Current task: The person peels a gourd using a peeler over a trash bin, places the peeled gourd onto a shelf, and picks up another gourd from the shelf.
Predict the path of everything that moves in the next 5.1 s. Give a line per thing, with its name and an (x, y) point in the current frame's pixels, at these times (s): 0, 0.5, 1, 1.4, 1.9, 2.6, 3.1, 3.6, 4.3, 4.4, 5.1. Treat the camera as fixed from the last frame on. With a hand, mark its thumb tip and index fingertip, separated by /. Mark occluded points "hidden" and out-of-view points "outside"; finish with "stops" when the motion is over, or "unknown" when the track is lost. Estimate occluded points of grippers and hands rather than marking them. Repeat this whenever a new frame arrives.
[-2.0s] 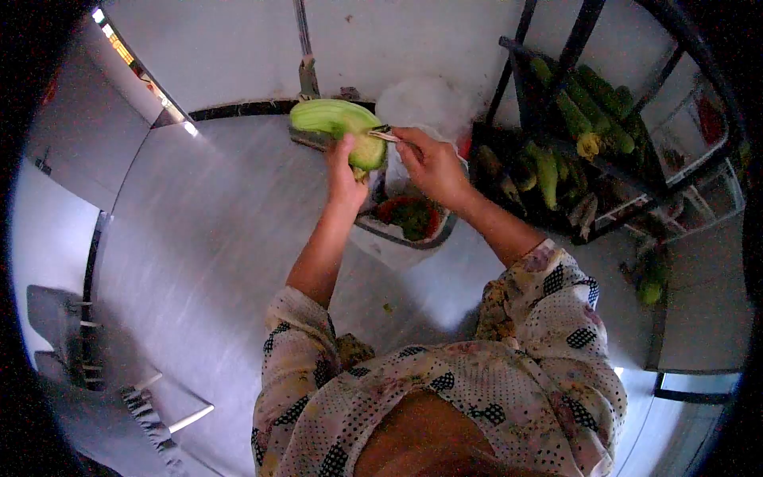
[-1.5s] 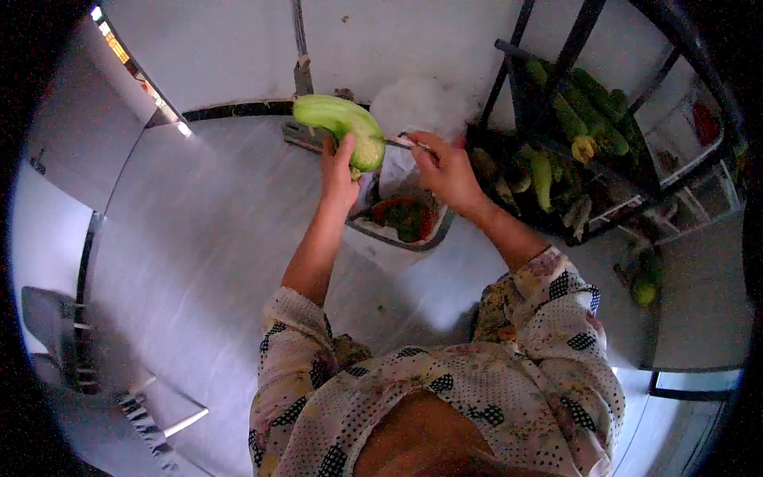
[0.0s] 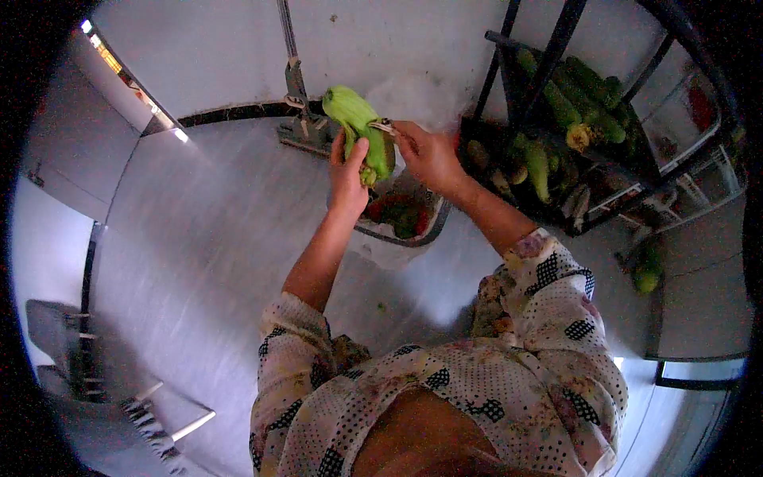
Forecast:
pale green peeled gourd: (360, 129) (362, 129) (321, 117) (351, 126) (351, 126) (335, 122) (324, 119) (342, 122) (353, 121) (358, 121) (331, 114)
pale pink vegetable peeler: (384, 126) (386, 140) (371, 169) (394, 129) (379, 140) (391, 139) (378, 143) (382, 148) (396, 131) (390, 130) (395, 147)
left hand: (361, 142)/(352, 126) (366, 144)/(355, 132) (320, 124)/(319, 120) (342, 137)/(350, 127) (361, 141)/(343, 126) (327, 138)/(333, 125) (333, 133)/(322, 119) (352, 135)/(334, 121) (347, 135)/(352, 122) (358, 134)/(355, 120) (329, 124)/(322, 113)
right hand: (399, 139)/(397, 126) (400, 152)/(399, 142) (387, 182)/(387, 178) (407, 136)/(403, 130) (396, 150)/(393, 142) (406, 150)/(404, 143) (392, 155)/(390, 144) (392, 164)/(392, 157) (410, 142)/(407, 130) (407, 142)/(406, 129) (404, 156)/(402, 146)

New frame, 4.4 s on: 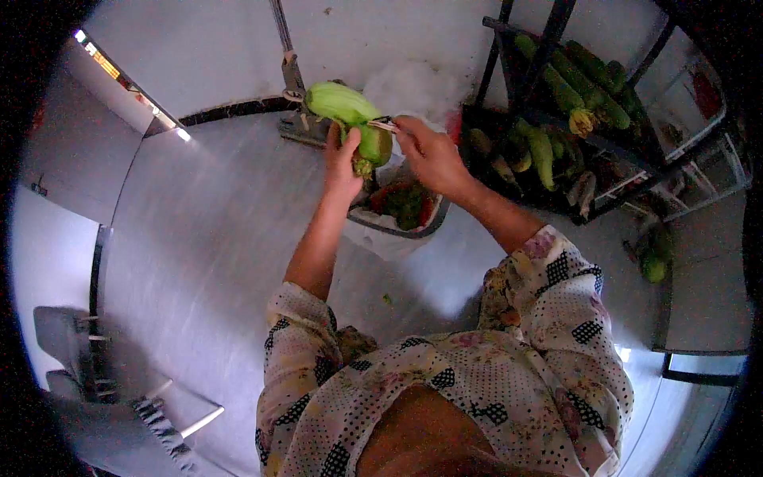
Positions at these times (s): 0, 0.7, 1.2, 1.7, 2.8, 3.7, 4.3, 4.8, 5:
pale green peeled gourd: (352, 117) (323, 111) (332, 118) (323, 123) (328, 116) (373, 122) (382, 122) (375, 118) (392, 109)
pale pink vegetable peeler: (383, 125) (390, 142) (385, 132) (383, 123) (395, 129) (406, 124) (406, 117) (409, 104) (418, 109)
left hand: (351, 130)/(349, 115) (320, 121)/(315, 110) (325, 129)/(338, 118) (307, 134)/(333, 117) (318, 125)/(331, 114) (364, 135)/(371, 119) (370, 136)/(374, 120) (372, 125)/(376, 115) (383, 131)/(377, 110)
right hand: (401, 136)/(400, 123) (400, 151)/(397, 140) (393, 145)/(394, 136) (395, 137)/(394, 129) (405, 141)/(405, 133) (412, 134)/(413, 124) (412, 125)/(411, 112) (419, 121)/(416, 110) (423, 120)/(425, 104)

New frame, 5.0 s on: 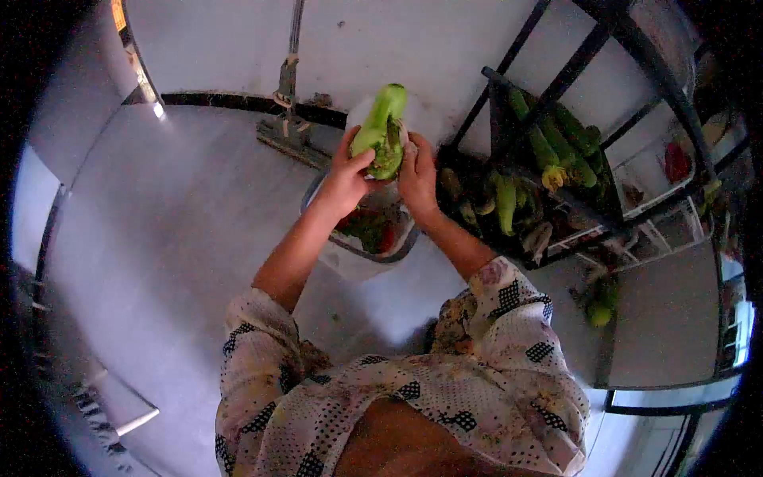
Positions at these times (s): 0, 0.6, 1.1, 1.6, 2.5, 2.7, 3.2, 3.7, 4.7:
pale green peeled gourd: (381, 131) (362, 127) (334, 126) (302, 114) (340, 132) (348, 130) (322, 110) (348, 130) (319, 110)
pale pink vegetable peeler: (404, 136) (389, 126) (358, 144) (365, 139) (361, 152) (370, 144) (351, 170) (367, 155) (361, 167)
left hand: (370, 149)/(367, 129) (349, 144)/(344, 123) (330, 145)/(320, 128) (282, 127)/(308, 116) (323, 139)/(332, 136) (332, 140)/(340, 131) (312, 131)/(320, 115) (335, 148)/(329, 127) (296, 126)/(320, 112)
right hand: (407, 147)/(410, 133) (394, 139)/(393, 130) (373, 161)/(372, 152) (371, 148)/(367, 142) (370, 167)/(371, 160) (377, 160)/(378, 155) (364, 180)/(363, 170) (379, 171)/(379, 165) (369, 167)/(367, 162)

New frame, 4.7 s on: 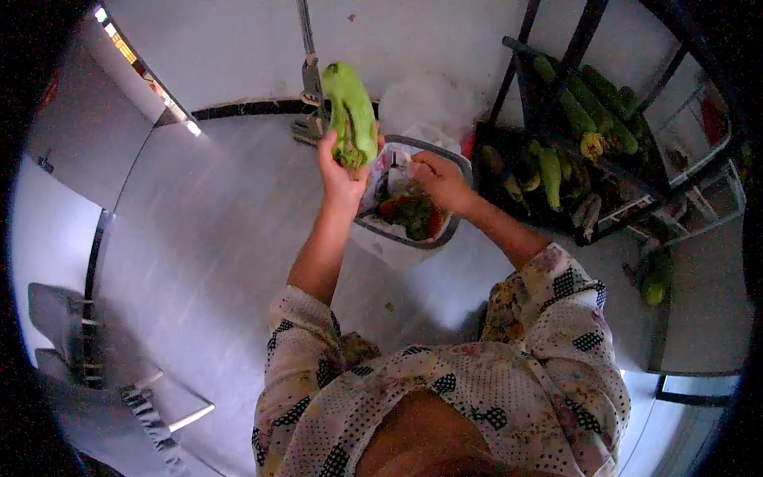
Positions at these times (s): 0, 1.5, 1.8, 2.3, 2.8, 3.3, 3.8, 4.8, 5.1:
pale green peeled gourd: (351, 112) (373, 120) (379, 119) (369, 115) (357, 112) (359, 109) (331, 101) (376, 113) (329, 88)
pale pink vegetable peeler: (402, 162) (399, 137) (404, 138) (392, 148) (390, 145) (394, 117) (378, 165) (407, 123) (372, 170)
left hand: (330, 131)/(352, 113) (358, 136)/(369, 124) (369, 137)/(369, 125) (361, 135)/(370, 124) (358, 139)/(356, 114) (362, 137)/(357, 111) (329, 122)/(346, 100) (380, 140)/(377, 120) (334, 113)/(347, 87)
right hand: (410, 162)/(407, 156) (415, 156)/(414, 146) (416, 157)/(416, 145) (412, 170)/(409, 151) (408, 161)/(405, 141) (407, 134)/(407, 123) (392, 179)/(392, 165) (420, 146)/(422, 136) (390, 186)/(389, 177)

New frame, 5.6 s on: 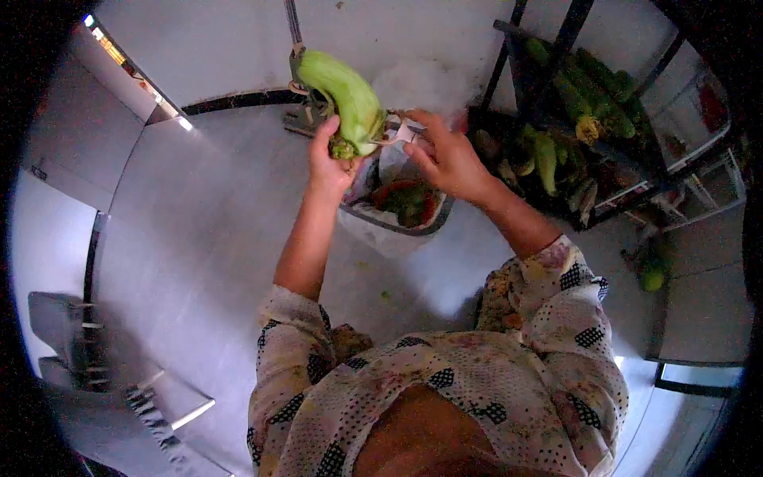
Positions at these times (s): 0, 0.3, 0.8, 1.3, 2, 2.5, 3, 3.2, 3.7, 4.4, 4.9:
pale green peeled gourd: (343, 97) (374, 106) (332, 99) (379, 123) (381, 131) (365, 129) (357, 134) (363, 135) (382, 160) (353, 137) (385, 116)
pale pink vegetable peeler: (395, 130) (387, 150) (414, 155) (392, 162) (394, 168) (409, 160) (420, 166) (406, 164) (393, 185) (417, 142) (433, 123)
left hand: (329, 118)/(349, 105) (356, 131)/(366, 118) (310, 126)/(338, 111) (355, 138)/(368, 126) (362, 148)/(369, 131) (342, 147)/(355, 132) (333, 149)/(347, 132) (340, 151)/(350, 137) (360, 170)/(373, 159) (336, 154)/(345, 147) (375, 138)/(368, 120)
right hand: (407, 147)/(409, 126) (403, 167)/(400, 144) (427, 166)/(426, 159) (409, 174)/(412, 163) (410, 178)/(416, 170) (423, 170)/(426, 162) (430, 172)/(435, 167) (421, 173)/(425, 166) (412, 193)/(413, 185) (428, 152)/(439, 151) (421, 135)/(415, 148)

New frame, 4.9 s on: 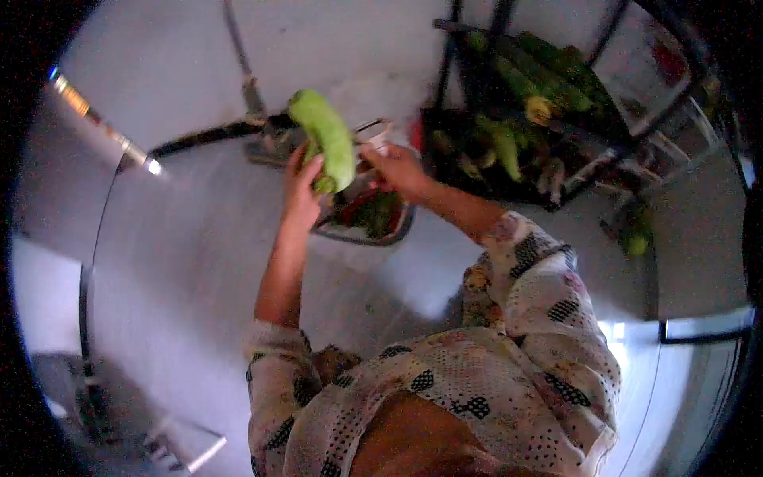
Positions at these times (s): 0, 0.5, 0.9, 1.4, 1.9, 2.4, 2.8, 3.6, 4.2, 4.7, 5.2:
pale green peeled gourd: (327, 137) (295, 143) (293, 146) (284, 147) (316, 152) (350, 162) (355, 150) (484, 97) (594, 85) (592, 89) hidden
pale pink vegetable peeler: (374, 135) (362, 141) (364, 141) (377, 140) (382, 120) (368, 119) (375, 108) (538, 59) (602, 54) (593, 40) (581, 23)
left hand: (319, 160)/(312, 143) (311, 159)/(297, 140) (314, 160)/(297, 140) (299, 157)/(278, 144) (330, 167)/(310, 146) (354, 181)/(343, 150) (344, 167)/(339, 143) (308, 158)/(296, 108) (352, 199)/(366, 171) (346, 209)/(357, 193) (350, 210)/(359, 191)
right hand: (364, 149)/(363, 162) (358, 155)/(349, 165) (355, 164)/(356, 164) (365, 165)/(362, 161) (363, 148)/(364, 141) (354, 170)/(358, 123) (354, 148)/(361, 111) (499, 84)/(491, 75) (592, 76)/(607, 55) (602, 75)/(610, 64) (578, 27)/(575, 29)

